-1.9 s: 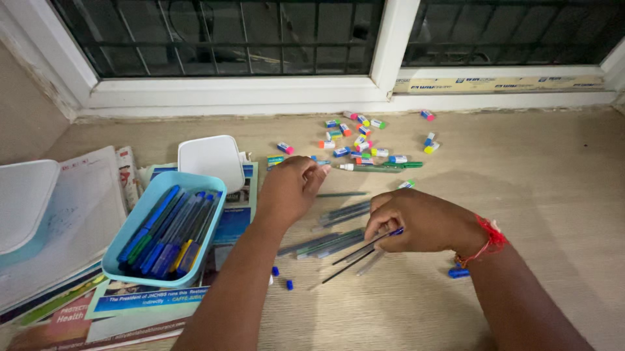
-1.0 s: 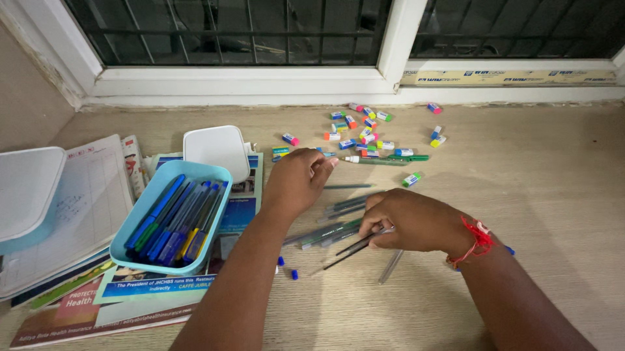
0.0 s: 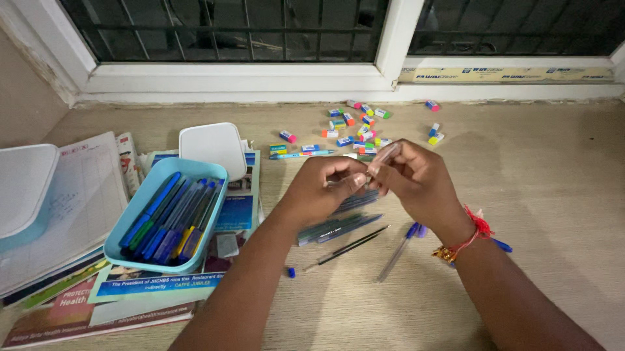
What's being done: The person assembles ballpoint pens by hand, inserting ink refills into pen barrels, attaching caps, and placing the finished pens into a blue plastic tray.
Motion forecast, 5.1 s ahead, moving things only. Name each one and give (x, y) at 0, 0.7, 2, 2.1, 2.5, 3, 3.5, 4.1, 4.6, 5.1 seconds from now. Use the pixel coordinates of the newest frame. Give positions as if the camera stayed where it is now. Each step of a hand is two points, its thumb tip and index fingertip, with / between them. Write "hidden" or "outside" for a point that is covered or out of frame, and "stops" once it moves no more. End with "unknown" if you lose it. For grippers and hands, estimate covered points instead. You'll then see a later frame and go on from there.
clear pen barrel with blue tip: (379, 164) (326, 140) (338, 158) (339, 159) (342, 161) (342, 162) (341, 163) (339, 160) (324, 147) (319, 152)
thin dark ink refill: (353, 244) (341, 252) (428, 124) (431, 123) (425, 126) (381, 145) (359, 154) hidden hidden hidden
small blue pen end plug: (291, 272) (291, 272) (291, 272) (291, 272) (291, 272) (291, 272) (291, 272) (291, 272) (291, 272) (339, 203)
left hand: (363, 180)/(369, 177) (317, 151)/(320, 147) (321, 173)/(337, 157) (321, 176)/(337, 157) (322, 175)/(340, 158) (329, 175)/(344, 161) (336, 169)/(346, 162) (331, 169)/(341, 158) (320, 155)/(330, 152) (316, 156)/(326, 154)
right hand: (375, 168)/(375, 167) (351, 254)/(350, 248) (435, 126)/(476, 87) (437, 124)/(479, 88) (435, 128)/(477, 93) (406, 138)/(424, 113) (382, 148)/(387, 132) (371, 158)/(368, 138) (296, 262)/(291, 253) (293, 276)/(288, 268)

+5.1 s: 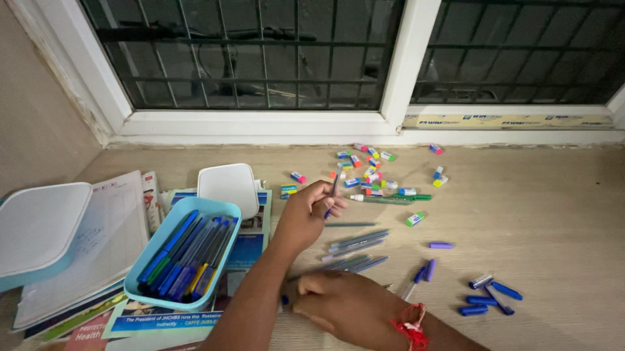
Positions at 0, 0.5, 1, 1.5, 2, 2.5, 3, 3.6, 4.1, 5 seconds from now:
clear pen barrel with blue tip: (332, 195) (342, 198) (351, 204) (353, 207) (353, 207) (351, 206) (348, 206) stops
small blue pen end plug: (348, 245) (390, 188) (389, 196) (382, 199) (384, 202) (384, 200) (379, 204) (377, 204) (377, 206) (378, 212)
left hand: (330, 199)/(338, 197) (336, 207)/(345, 199) (342, 214)/(351, 205) (336, 219)/(352, 205) (335, 218)/(350, 206) (342, 211)/(348, 204) (341, 213)/(346, 204) (334, 211)/(343, 202) (328, 216)/(343, 203) (332, 212)/(342, 205)
right hand: (305, 317)/(301, 308) (399, 190)/(390, 182) (395, 193)/(391, 188) (383, 205)/(380, 194) (383, 207)/(379, 198) (383, 206)/(381, 197) (381, 203)/(388, 208) (380, 210)/(380, 201) (377, 207)/(382, 212) (381, 203)/(382, 223)

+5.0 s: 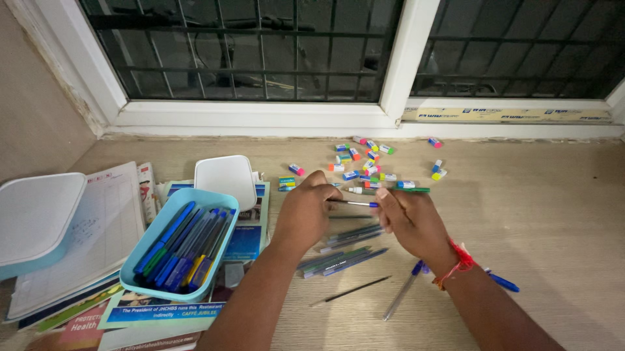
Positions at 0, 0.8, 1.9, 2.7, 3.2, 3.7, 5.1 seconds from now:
clear pen barrel with blue tip: (342, 202) (340, 201) (347, 192) (355, 172) (363, 212) (360, 216) (351, 202)
blue pen cap with white lettering: hidden hidden (482, 272) (482, 272) (482, 272) (482, 272) (410, 163)
left hand: (327, 205)/(338, 198) (327, 204)/(336, 197) (335, 190)/(335, 182) (339, 192)/(344, 188) (342, 212)/(348, 210) (345, 216)/(351, 208) (327, 214)/(339, 199)
right hand: (377, 195)/(378, 216) (370, 204)/(373, 205) (376, 197)/(379, 214) (379, 196)/(377, 200) (448, 217)/(460, 223) (463, 231)/(468, 232) (407, 168)/(408, 151)

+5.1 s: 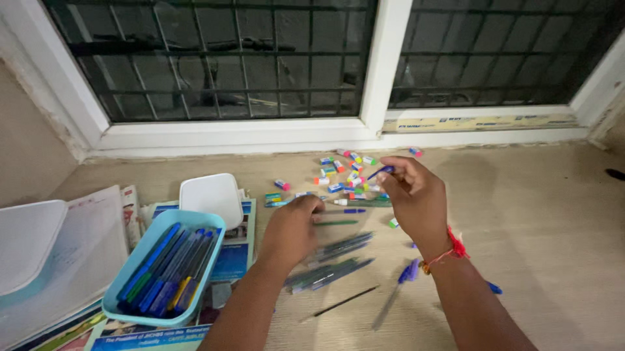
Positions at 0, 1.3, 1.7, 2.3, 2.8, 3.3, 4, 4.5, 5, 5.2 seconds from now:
clear pen barrel with blue tip: (330, 212) (322, 201) (322, 205) (321, 207) (322, 206) (317, 209) (146, 201) (109, 254) (143, 253) (152, 253)
blue pen cap with white lettering: (382, 172) (346, 199) (344, 201) (341, 207) (342, 205) (334, 203) (153, 185) (102, 275) hidden hidden
left hand: (308, 225)/(319, 209) (297, 219)/(314, 198) (300, 220)/(314, 203) (298, 218)/(311, 203) (298, 218)/(313, 204) (318, 214)/(319, 206) (151, 206)/(145, 197) (94, 243)/(122, 236) (143, 267)/(146, 261) (141, 275)/(150, 244)
right hand: (380, 176)/(380, 160) (355, 202)/(353, 194) (354, 206)/(353, 196) (351, 210)/(350, 203) (351, 208)/(352, 201) (346, 203)/(346, 195) (351, 194)/(352, 189) stops

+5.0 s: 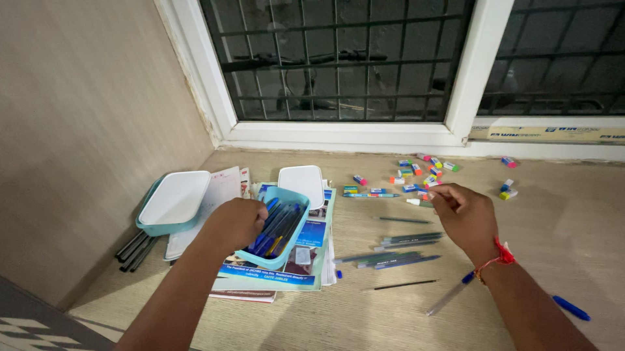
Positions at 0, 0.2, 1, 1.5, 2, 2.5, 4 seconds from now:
clear pen barrel with blue tip: (451, 292) (451, 292) (451, 292) (451, 292) (451, 292) (451, 287) (408, 198)
left hand: (261, 224)/(263, 221) (259, 230)/(266, 209) (413, 212)/(409, 209) (401, 215)/(395, 215) (415, 225)/(411, 225) (430, 227)/(417, 232) (382, 182)/(390, 188)
right hand: (432, 197)/(431, 191) (433, 197)/(432, 190) (448, 188)/(455, 192) (564, 179)/(549, 179) (476, 295)/(456, 279) (477, 300)/(463, 286) outside

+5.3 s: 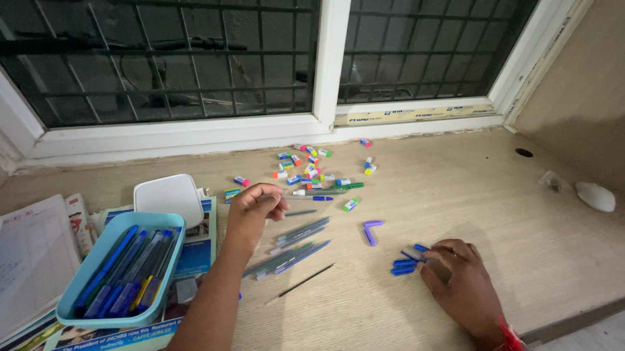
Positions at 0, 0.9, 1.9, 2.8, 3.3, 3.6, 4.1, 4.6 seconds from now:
clear pen barrel with blue tip: (301, 198) (271, 187) (255, 188) (277, 186) stops
thin dark ink refill: (301, 283) (301, 283) (298, 288) (312, 187) (319, 162) (317, 163) (296, 174) (279, 185)
dark blue pen cap with clip: (414, 258) (344, 154) hidden (320, 176) (327, 175) (331, 175) (326, 178) (327, 180)
left hand: (275, 194)/(282, 195) (252, 187)/(260, 186) (251, 186)/(260, 174) (265, 200)/(275, 183) (263, 203)/(277, 188) (264, 201)/(277, 187) (262, 200)/(274, 185) (264, 201)/(272, 183)
right hand: (424, 268)/(427, 254) (348, 158)/(345, 153) (304, 289)/(302, 284) (308, 174)/(303, 147) (319, 164)/(318, 163) (316, 165)/(315, 166) (305, 170)/(306, 157) (307, 168)/(310, 159)

